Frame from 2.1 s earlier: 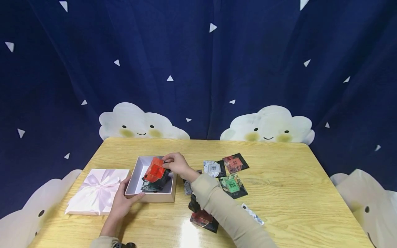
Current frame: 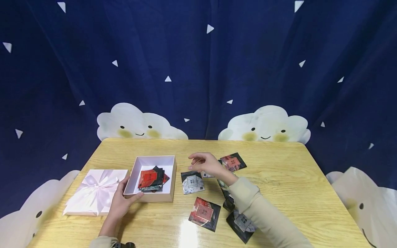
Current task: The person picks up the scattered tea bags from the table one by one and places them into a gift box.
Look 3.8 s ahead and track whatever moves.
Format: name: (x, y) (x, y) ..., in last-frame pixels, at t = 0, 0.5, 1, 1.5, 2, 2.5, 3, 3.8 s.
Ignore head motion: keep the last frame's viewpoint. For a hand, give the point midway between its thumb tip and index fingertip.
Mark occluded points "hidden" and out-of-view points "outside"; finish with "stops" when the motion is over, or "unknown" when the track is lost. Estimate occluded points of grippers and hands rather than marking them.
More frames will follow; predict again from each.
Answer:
white and black tea bag: (208, 174) (208, 174) (208, 174) (212, 167) (214, 167) (216, 161) (218, 159) (216, 157)
right hand: (190, 162) (204, 159) (213, 161) (217, 166) (219, 164) (223, 157) (227, 155) (225, 154)

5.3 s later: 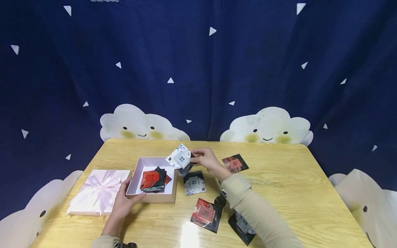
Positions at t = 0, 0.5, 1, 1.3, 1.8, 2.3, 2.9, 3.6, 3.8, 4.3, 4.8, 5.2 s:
white and black tea bag: (181, 160) (169, 162) (161, 168) (158, 172) (155, 179) stops
right hand: (191, 156) (180, 158) (171, 163) (168, 167) (167, 169) (172, 169) (186, 164) (201, 162) (206, 161) (219, 158) (231, 154) (235, 152)

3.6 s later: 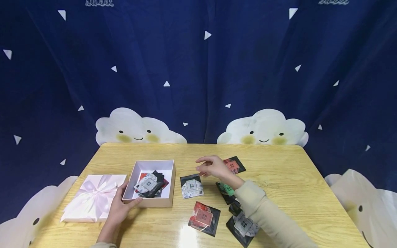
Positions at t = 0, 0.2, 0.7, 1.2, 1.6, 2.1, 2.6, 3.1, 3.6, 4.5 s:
right hand: (198, 165) (203, 164) (216, 161) (228, 156) (232, 154) (236, 158) (237, 161) (239, 162) (244, 157) (246, 152)

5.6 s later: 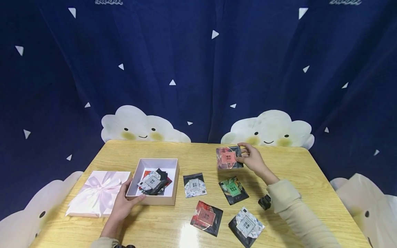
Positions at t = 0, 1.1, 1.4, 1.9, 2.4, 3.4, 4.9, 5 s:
pinkish-red and black tea bag: (230, 158) (213, 159) (208, 159) (199, 160) (186, 160) (162, 173) (152, 180) (152, 180)
right hand: (238, 151) (221, 151) (217, 151) (207, 151) (196, 153) (171, 165) (170, 171) (172, 171)

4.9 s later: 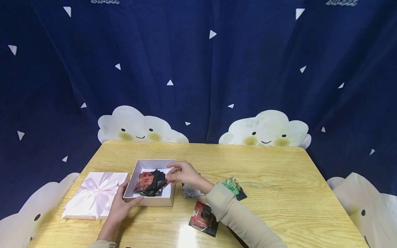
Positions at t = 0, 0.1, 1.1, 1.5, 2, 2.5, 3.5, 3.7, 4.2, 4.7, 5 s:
right hand: (168, 172) (170, 171) (191, 170) (199, 170) (208, 171) (219, 173) (233, 181) (233, 182) (234, 183) (236, 182) (238, 177)

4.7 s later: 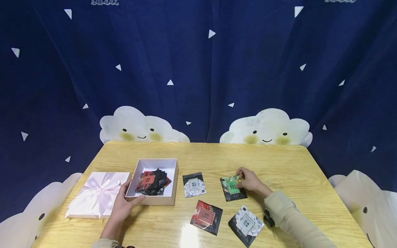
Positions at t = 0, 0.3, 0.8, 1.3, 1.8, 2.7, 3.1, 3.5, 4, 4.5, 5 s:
green and black tea bag: (233, 188) (234, 187) (233, 185) (230, 180) (219, 175) (198, 167) (188, 166) (178, 168) (165, 171) (154, 178) (151, 185)
right hand: (238, 180) (239, 176) (240, 173) (237, 169) (227, 164) (208, 157) (199, 156) (189, 157) (176, 160) (167, 167) (171, 169)

